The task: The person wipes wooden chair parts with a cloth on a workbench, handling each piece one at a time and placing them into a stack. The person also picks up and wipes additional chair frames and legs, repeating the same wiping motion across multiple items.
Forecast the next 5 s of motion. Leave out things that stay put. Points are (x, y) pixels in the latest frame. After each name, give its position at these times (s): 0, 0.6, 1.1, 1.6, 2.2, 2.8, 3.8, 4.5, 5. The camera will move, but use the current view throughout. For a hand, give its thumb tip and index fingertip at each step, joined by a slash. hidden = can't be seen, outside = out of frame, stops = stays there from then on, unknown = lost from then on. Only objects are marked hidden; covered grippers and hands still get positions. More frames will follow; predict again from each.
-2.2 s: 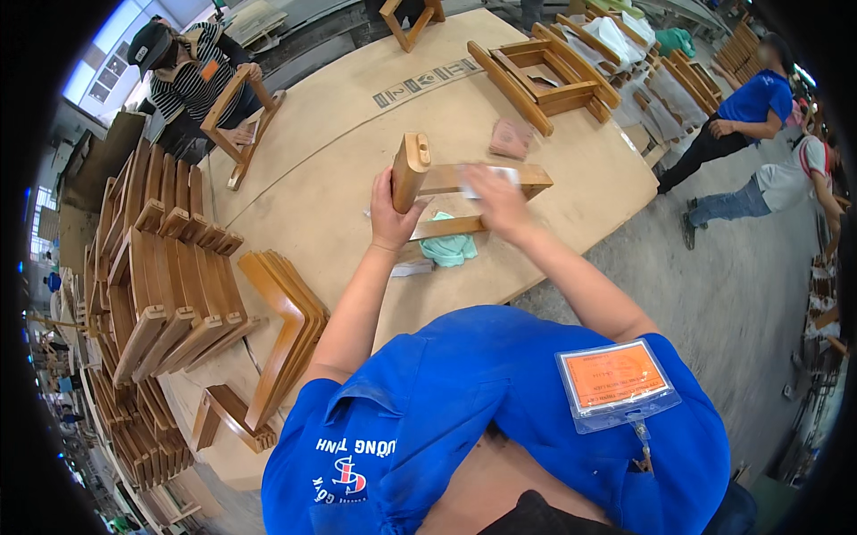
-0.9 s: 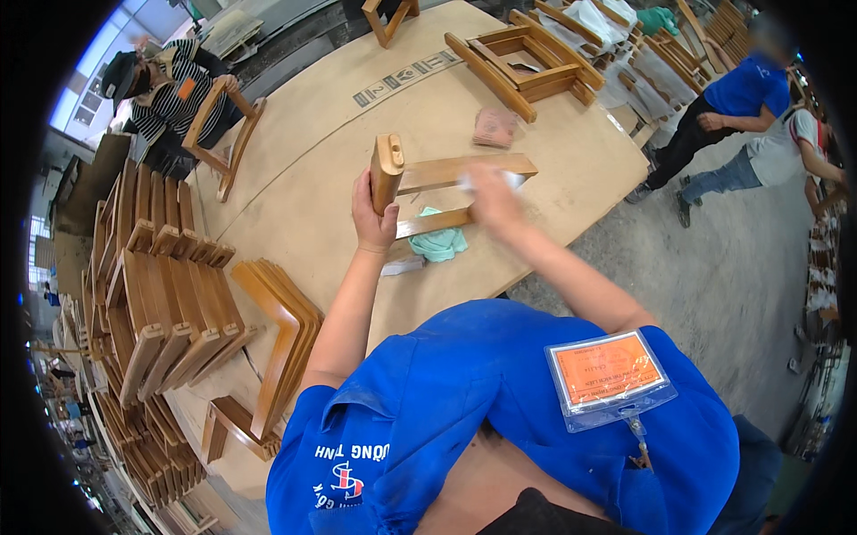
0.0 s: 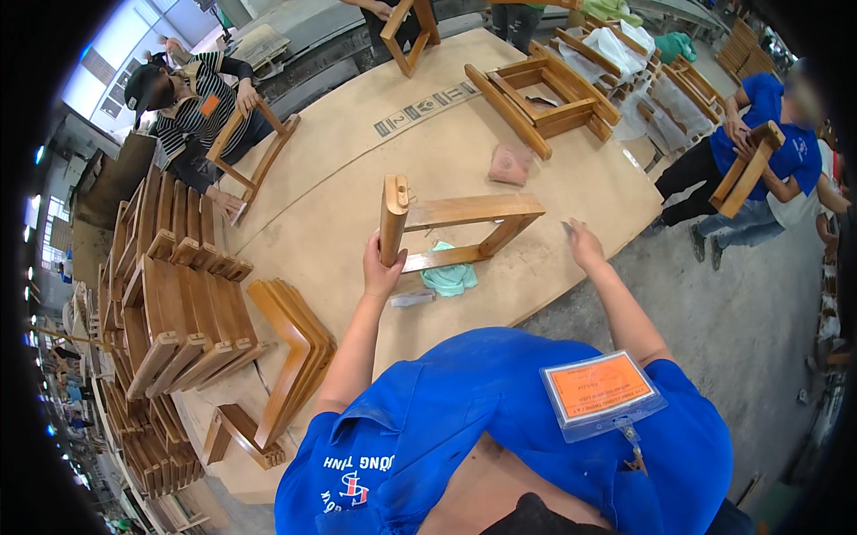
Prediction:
wooden chair side frame: (455, 225) (433, 191) (438, 191) (453, 177) (455, 190) (450, 178) (467, 170) (493, 173) (501, 162)
folded gray-white sandpaper: (569, 230) (509, 213) stops
folded gray-white sandpaper: hidden hidden hidden hidden hidden hidden (456, 253) (467, 244) (504, 215)
left hand: (406, 248)/(384, 228) (420, 219)/(389, 197) (430, 220)/(400, 196) (446, 213)/(416, 187) (450, 222)/(414, 195) (452, 215)/(416, 190) (460, 203)/(428, 177) (484, 200)/(461, 166) (493, 191)/(465, 164)
right hand: (565, 227)/(564, 215) (425, 280)/(411, 269) (419, 291)/(404, 281) (429, 271)/(420, 267) (449, 272)/(436, 266) (434, 268)/(428, 262) (451, 252)/(445, 248) (491, 246)/(476, 235) (494, 232)/(486, 218)

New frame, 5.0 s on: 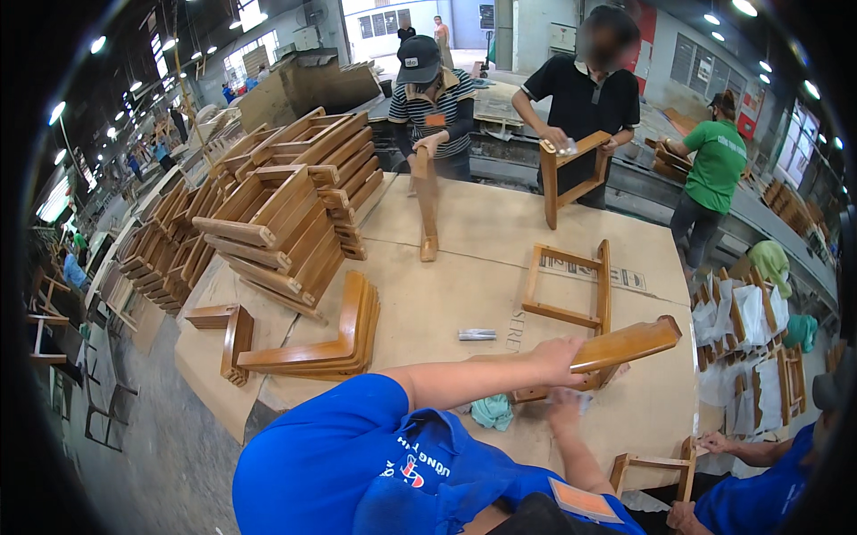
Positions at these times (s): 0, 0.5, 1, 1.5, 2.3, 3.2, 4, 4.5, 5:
wooden chair side frame: (603, 361) (596, 359) (577, 351) (578, 349) (570, 349) (577, 369) (574, 373) (589, 387) (555, 349)
folded gray-white sandpaper: (569, 399) (569, 393) (581, 378) (574, 372) (550, 391) (539, 399) (585, 394) (584, 374) (582, 345)
left hand: (579, 377)/(579, 341) (577, 373)/(571, 339) (562, 363)/(555, 327) (564, 361)/(560, 328) (557, 358)/(552, 321) (561, 377)/(566, 335) (554, 379)/(559, 338) (567, 392)/(586, 351) (491, 332)/(495, 301)
right hand: (551, 405)/(555, 389) (564, 393)/(571, 379) (578, 389)/(582, 370) (565, 385)/(572, 365) (540, 406)/(537, 385) (533, 410)/(530, 392) (564, 393)/(567, 380) (505, 374)/(520, 357) (596, 325)/(593, 313)

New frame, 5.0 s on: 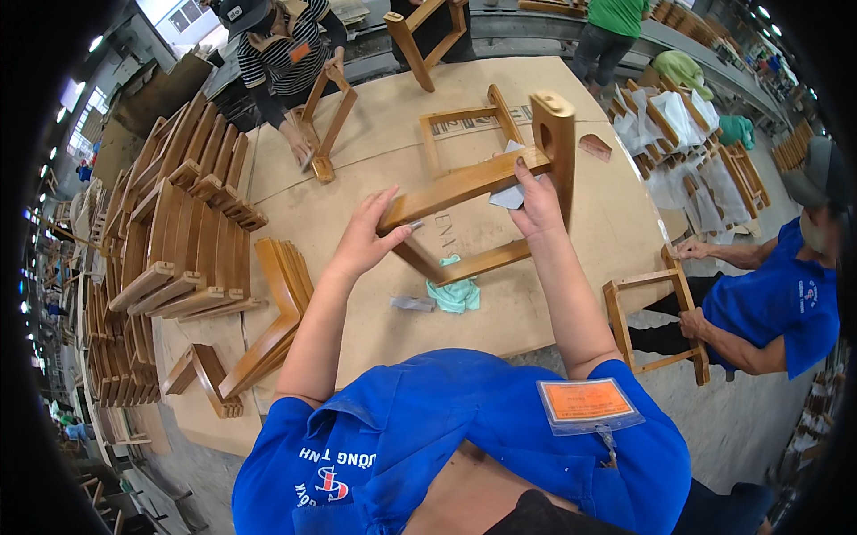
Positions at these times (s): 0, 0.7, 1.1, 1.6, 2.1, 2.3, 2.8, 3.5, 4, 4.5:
wooden chair side frame: (482, 207) (491, 213) (540, 222) (543, 226) (560, 239) (560, 235) (564, 245) (572, 239) (567, 240) (542, 217)
folded gray-white sandpaper: (509, 191) (547, 230) (548, 227) (569, 214) (593, 213) (550, 242) (596, 217) (538, 273) (593, 229) (523, 263)
left hand: (405, 222)/(394, 190) (450, 226)/(432, 186) (507, 249)/(495, 210) (504, 258)/(494, 219) (513, 277)/(504, 233) (512, 280)/(505, 236) (517, 286)/(513, 243) (514, 281)/(509, 236) (515, 276)/(511, 232) (520, 217)/(511, 182)
right hand: (514, 166)/(506, 155) (548, 214)/(536, 200) (553, 239)/(541, 209) (553, 243)/(546, 216) (591, 231)/(589, 211) (567, 250)/(561, 233) (589, 234)/(585, 213) (546, 273)/(536, 248) (588, 249)/(585, 226) (518, 275)/(514, 255)

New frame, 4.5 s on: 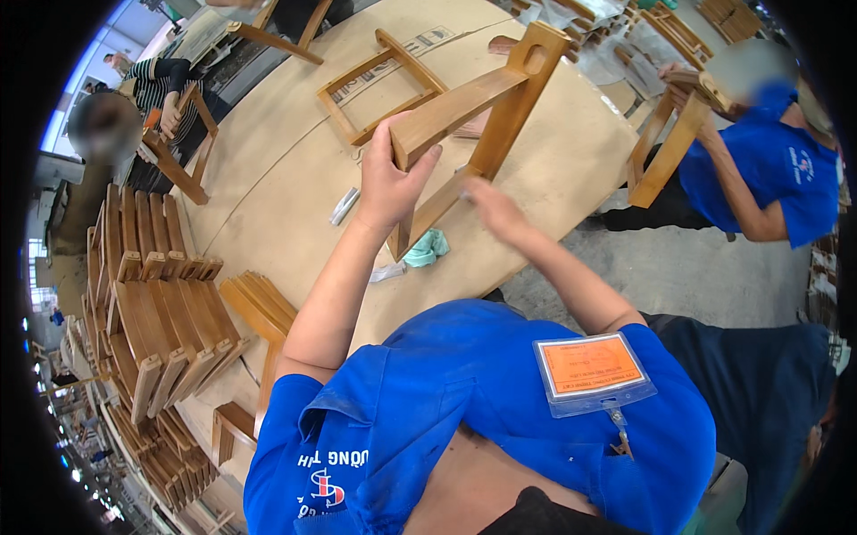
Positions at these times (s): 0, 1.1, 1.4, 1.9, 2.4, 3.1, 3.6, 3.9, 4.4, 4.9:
wooden chair side frame: (462, 140) (483, 133) (490, 127) (490, 123) (481, 127) (477, 129) (481, 129) (475, 128) (470, 125) (469, 124)
folded gray-white sandpaper: (470, 191) (450, 194) (430, 204) (449, 201) (482, 192) (441, 227) (448, 195) (462, 211) (421, 224) (429, 220)
left hand: (437, 150)/(412, 118) (444, 142)/(424, 105) (453, 144)/(432, 105) (451, 142)/(434, 105) (440, 145)/(419, 111) (447, 138)/(421, 107) (452, 148)/(425, 114) (445, 146)/(418, 114) (440, 121)/(418, 102) (439, 110)/(419, 93)
right hand: (469, 206)/(458, 187) (429, 227)/(411, 218) (434, 228)/(414, 221) (442, 230)/(423, 221) (458, 210)/(445, 199) (433, 234)/(421, 225) (450, 206)/(444, 196) (443, 207)/(440, 202) (436, 234)/(427, 227) (441, 234)/(430, 227)

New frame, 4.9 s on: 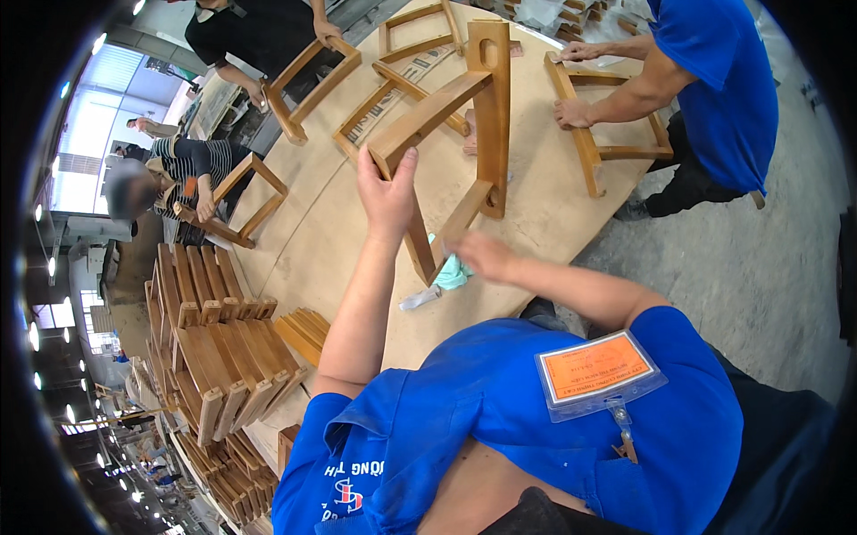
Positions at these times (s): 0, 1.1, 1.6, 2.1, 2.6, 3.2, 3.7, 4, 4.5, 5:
wooden chair side frame: (445, 154) (402, 153) (399, 156) (397, 155) (399, 152) (422, 140) (443, 126) (448, 125) (461, 131) (469, 138)
folded gray-white sandpaper: (449, 245) (439, 227) (428, 239) (456, 193) (461, 189) (398, 185) (434, 147) (459, 117) (489, 188) (528, 247)
left hand: (410, 150)/(391, 137) (337, 145)/(335, 153) (336, 145)/(333, 153) (333, 148)/(331, 154) (339, 144)/(341, 147) (354, 143)/(373, 136) (420, 133)/(427, 133) (450, 137)/(446, 133) (457, 131)/(458, 134) (496, 154)/(485, 145)
right hand: (462, 256)/(452, 251) (446, 259)/(426, 228) (451, 239)/(433, 211) (464, 210)/(453, 185) (470, 205)/(464, 183) (417, 221)/(411, 183) (438, 178)/(436, 144) (462, 158)/(463, 125) (487, 193)/(484, 167) (522, 218)/(513, 217)

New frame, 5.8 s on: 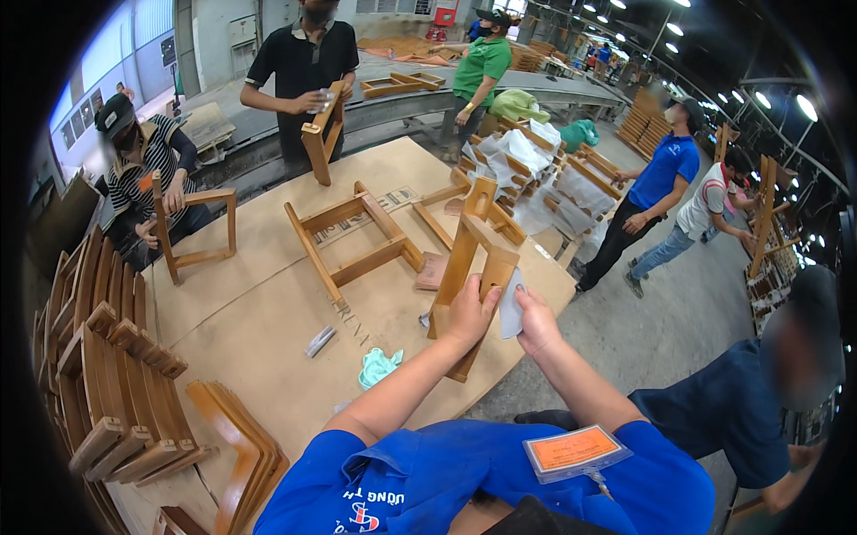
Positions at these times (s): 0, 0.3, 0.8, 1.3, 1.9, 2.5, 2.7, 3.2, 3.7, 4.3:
wooden chair side frame: (473, 274) (478, 274) (472, 272) (467, 268) (453, 267) (464, 271) (469, 275) (470, 290) (388, 346) (363, 352)
folded gray-white sandpaper: (512, 305) (482, 375) (494, 356) (498, 310) (507, 322) (449, 280) (480, 280) (477, 291) (509, 295) (494, 293)
left hand: (499, 288)/(483, 280) (504, 294)/(488, 285) (502, 293)/(486, 283) (489, 284)/(473, 273) (462, 296)/(444, 266) (434, 310)/(420, 282) (432, 314)/(420, 290) (427, 333)/(415, 307) (427, 349)/(419, 327) (374, 357)/(367, 332)
right hand: (517, 290)/(501, 286) (484, 350)/(475, 346) (501, 326)/(493, 316) (496, 305)/(492, 287) (510, 311)/(498, 309) (474, 286)/(446, 264) (475, 293)/(459, 264) (476, 299)/(461, 278) (512, 301)/(503, 277) (489, 294)/(484, 283)

